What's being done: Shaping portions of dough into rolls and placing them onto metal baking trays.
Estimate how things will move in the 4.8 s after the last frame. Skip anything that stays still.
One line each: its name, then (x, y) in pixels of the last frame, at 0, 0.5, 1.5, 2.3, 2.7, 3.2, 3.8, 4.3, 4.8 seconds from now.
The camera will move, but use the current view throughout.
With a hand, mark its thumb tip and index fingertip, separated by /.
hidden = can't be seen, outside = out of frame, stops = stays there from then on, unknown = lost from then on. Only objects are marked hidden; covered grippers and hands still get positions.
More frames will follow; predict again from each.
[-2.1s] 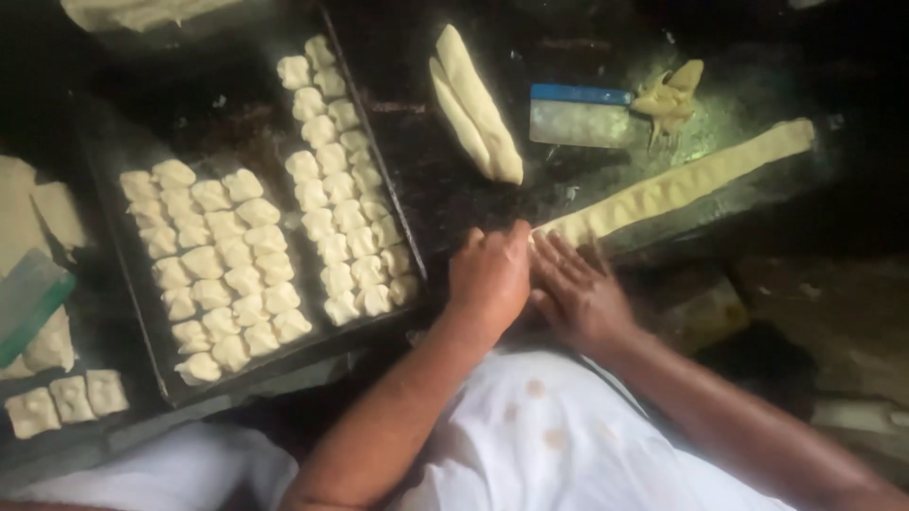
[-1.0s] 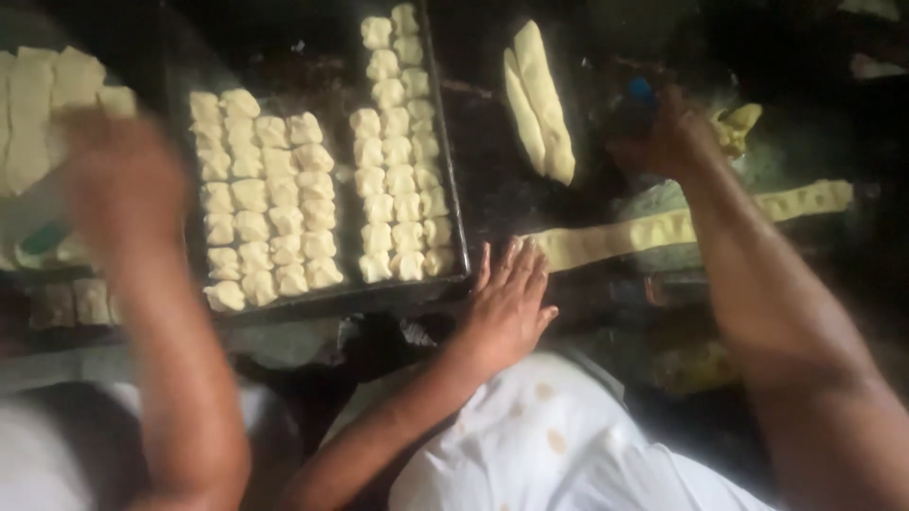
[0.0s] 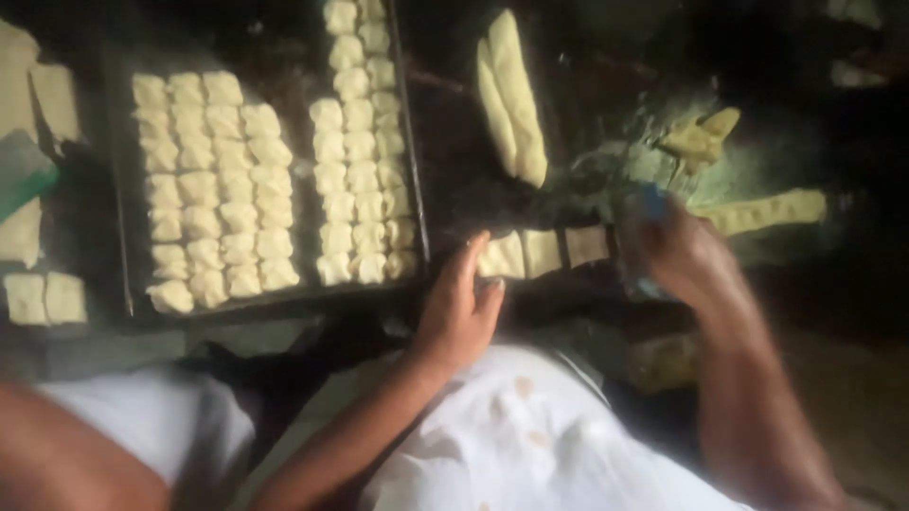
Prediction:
blue-handled dough scraper: (643, 238) (752, 221) (572, 122) (583, 138) stops
small dough portion: (500, 257) (500, 257) (500, 257) (541, 269) (544, 270) (596, 271) (587, 268) (531, 267) (506, 264)
left hand: (502, 285)/(484, 237) (484, 275)/(473, 234) (472, 266)/(472, 234) (523, 269)/(534, 258) (530, 257)/(550, 259) (586, 291)/(577, 284) (592, 285)/(599, 261) (538, 272)/(538, 255) (515, 273)/(511, 253)
right hand: (657, 225)/(671, 208) (763, 208)/(770, 197) (616, 116)/(609, 102) (551, 270)/(551, 245) (555, 292)/(563, 253) (598, 272)/(583, 243) (594, 324)/(600, 276) (676, 186)/(682, 173) (647, 150)/(648, 138)

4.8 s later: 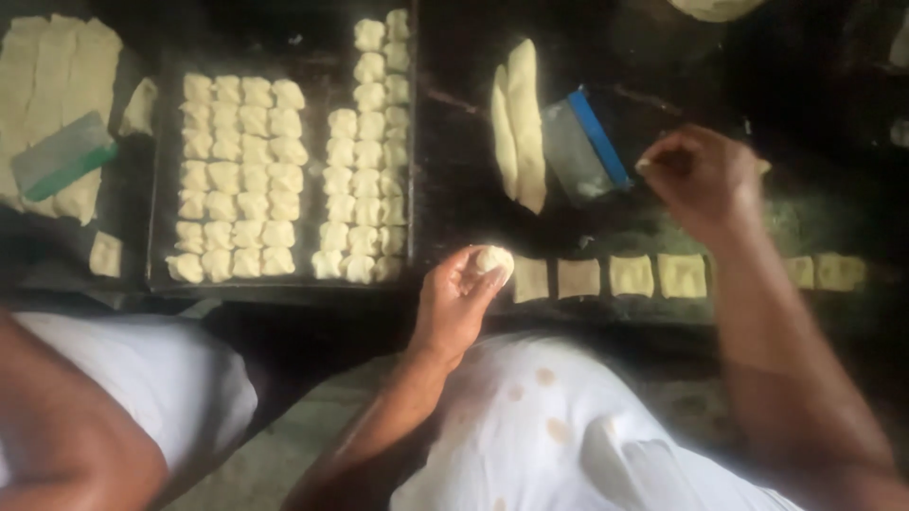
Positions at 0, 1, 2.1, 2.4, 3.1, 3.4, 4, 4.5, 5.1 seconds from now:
small dough portion: (494, 263) (491, 266) (475, 203) (514, 234) (487, 266) (453, 287) (445, 205) (352, 98) (340, 92)
left hand: (503, 273)/(503, 255) (502, 276)/(504, 256) (485, 204)/(481, 189) (515, 251)/(528, 234) (497, 280)/(493, 246) (424, 276)/(370, 224) (336, 303)/(322, 271) (306, 320)/(295, 299) (317, 297)/(309, 277)
right hand: (648, 170)/(651, 158) (633, 196)/(620, 189) (517, 301)/(502, 292) (545, 273)/(525, 242) (502, 259)/(489, 241) (458, 285)/(452, 260) (454, 216)/(439, 188) (361, 108)/(353, 83) (484, 104)/(484, 88)

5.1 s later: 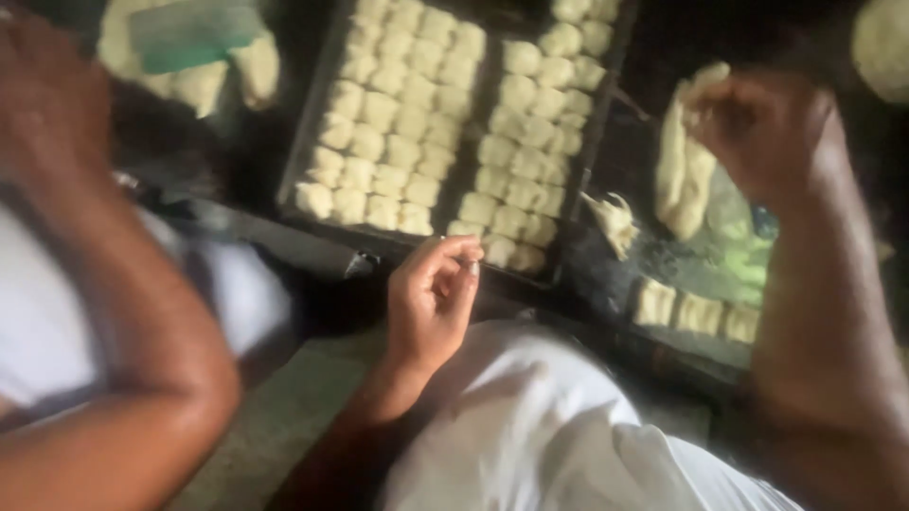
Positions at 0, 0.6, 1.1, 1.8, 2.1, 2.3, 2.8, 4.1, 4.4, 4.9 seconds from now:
small dough portion: (655, 302) (658, 326) (643, 195) (637, 212) (687, 257) (683, 261) (676, 274) (641, 272) (555, 225) (549, 34)
left hand: (476, 266)/(476, 243) (645, 320)/(639, 284) (631, 208)/(628, 197) (622, 221)/(629, 202) (686, 279)/(696, 249) (673, 273)/(681, 264) (664, 258)/(671, 242) (606, 278)/(607, 273) (530, 251)/(519, 196) (483, 258)/(487, 238)
right hand: (691, 124)/(693, 108) (662, 327)/(667, 314) (605, 231)/(605, 212) (658, 329)/(637, 305) (691, 245)/(722, 223) (672, 262)/(671, 251) (657, 298)/(668, 286) (651, 260)/(641, 227) (565, 221)/(563, 209) (560, 13)/(561, 12)

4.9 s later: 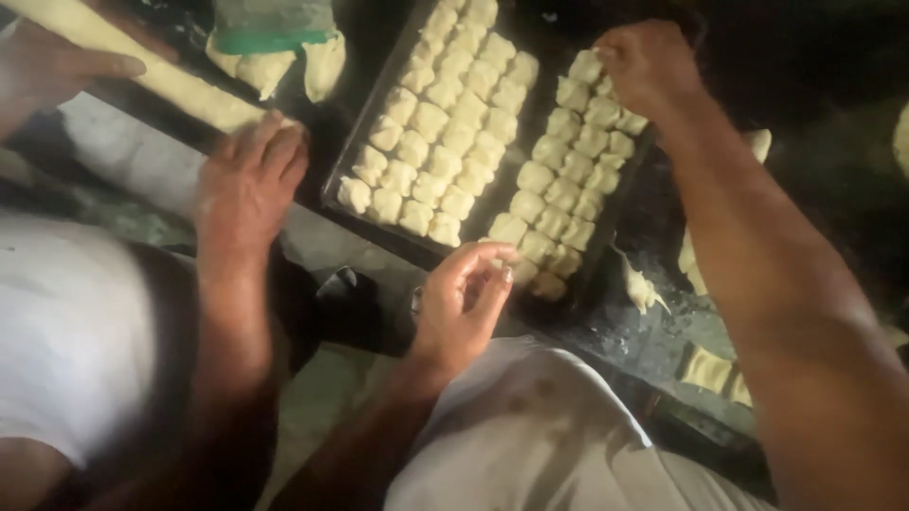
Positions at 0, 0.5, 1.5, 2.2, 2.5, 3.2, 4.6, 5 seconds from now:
small dough portion: (706, 369) (706, 369) (606, 296) (644, 324) (664, 321) (677, 326) (627, 298) (622, 293)
left hand: (507, 276)/(512, 257) (512, 275)/(512, 270) (622, 309)/(617, 293) (652, 315)/(655, 268) (693, 353)/(696, 251) (683, 325)/(691, 313) (627, 305)/(619, 304) (629, 304)/(618, 300)
right hand: (598, 47)/(599, 46) (640, 57)/(639, 49) (657, 291)/(652, 270) (682, 336)/(679, 313) (693, 331)/(676, 312) (709, 330)/(708, 317) (674, 343)/(676, 331) (723, 314)/(700, 304)

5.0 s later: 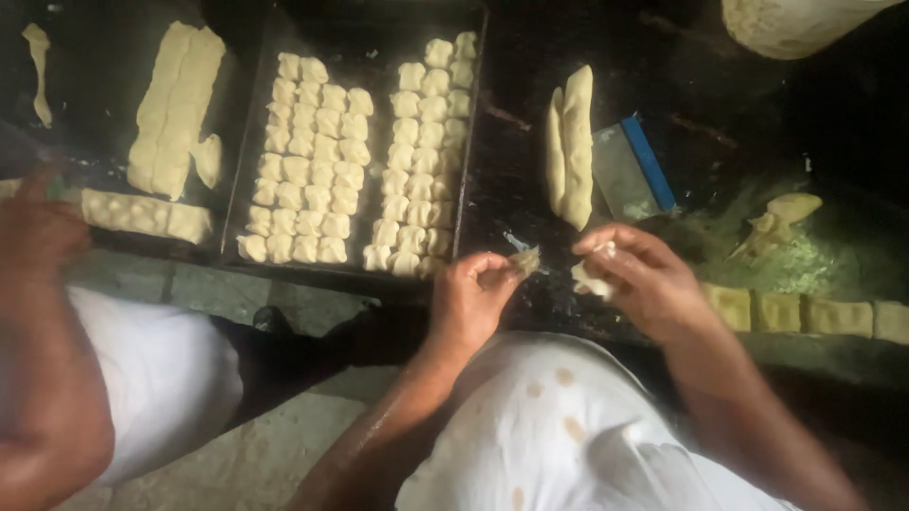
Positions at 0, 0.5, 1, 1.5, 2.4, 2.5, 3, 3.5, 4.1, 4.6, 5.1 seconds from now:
small dough portion: (524, 263) (530, 261) (527, 258) (537, 244) (605, 260) (604, 264) (585, 275) (552, 287) (556, 290) (414, 59) (426, 54)
left hand: (519, 270)/(513, 270) (520, 269)/(510, 271) (531, 264)/(527, 253) (539, 254)/(545, 246) (602, 279)/(602, 247) (609, 288)/(593, 231) (568, 270)/(588, 258) (553, 289)/(549, 258) (471, 275)/(466, 236) (406, 290)/(403, 266) (378, 287)/(375, 265)
right hand: (607, 251)/(586, 249) (588, 259)/(590, 248) (579, 261)/(575, 248) (583, 266)/(578, 255) (614, 263)/(621, 243) (610, 266)/(610, 224) (581, 320)/(588, 275) (575, 296)/(556, 265) (571, 297)/(563, 279) (437, 59)/(436, 40) (443, 36)/(447, 31)

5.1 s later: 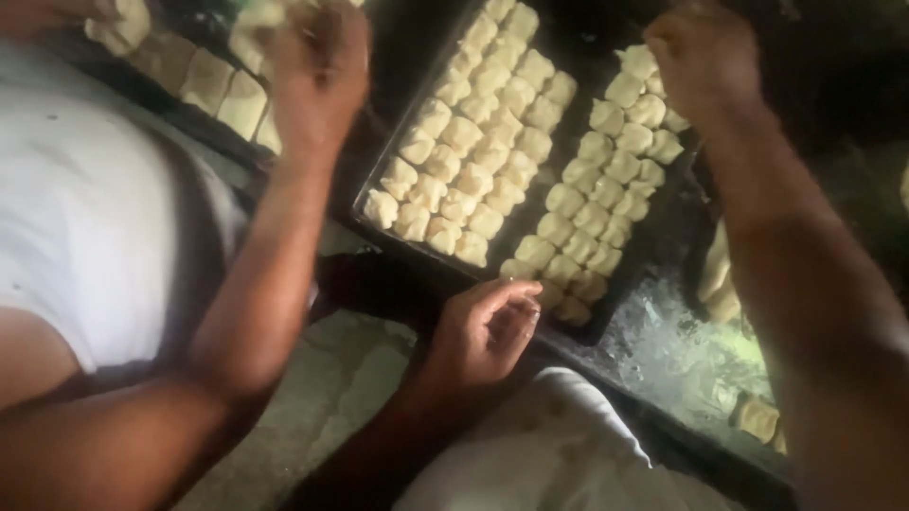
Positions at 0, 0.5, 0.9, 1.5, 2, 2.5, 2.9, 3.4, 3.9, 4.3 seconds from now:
small dough portion: (639, 61) (653, 47) stops
small dough portion: (756, 417) (756, 417) (756, 417) (692, 417) (659, 345) (664, 293) (671, 299) (730, 353) (738, 375) (754, 391)
left hand: (530, 314)/(535, 288) (577, 329)/(583, 307) (665, 376)/(672, 357) (688, 414)/(702, 383) (654, 352)/(654, 336) (656, 308)/(647, 277) (667, 302)/(668, 290) (736, 372)/(731, 360) (736, 371)/(746, 354) (750, 405)/(732, 402)
right hand: (655, 47)/(654, 40) (829, 175)/(828, 168) (735, 433)/(739, 426) (711, 431)/(707, 408) (821, 379)/(829, 374) (650, 360)/(663, 339) (679, 422)/(661, 406) (731, 357)/(725, 333) (720, 397)/(737, 390) (756, 388)/(747, 369)

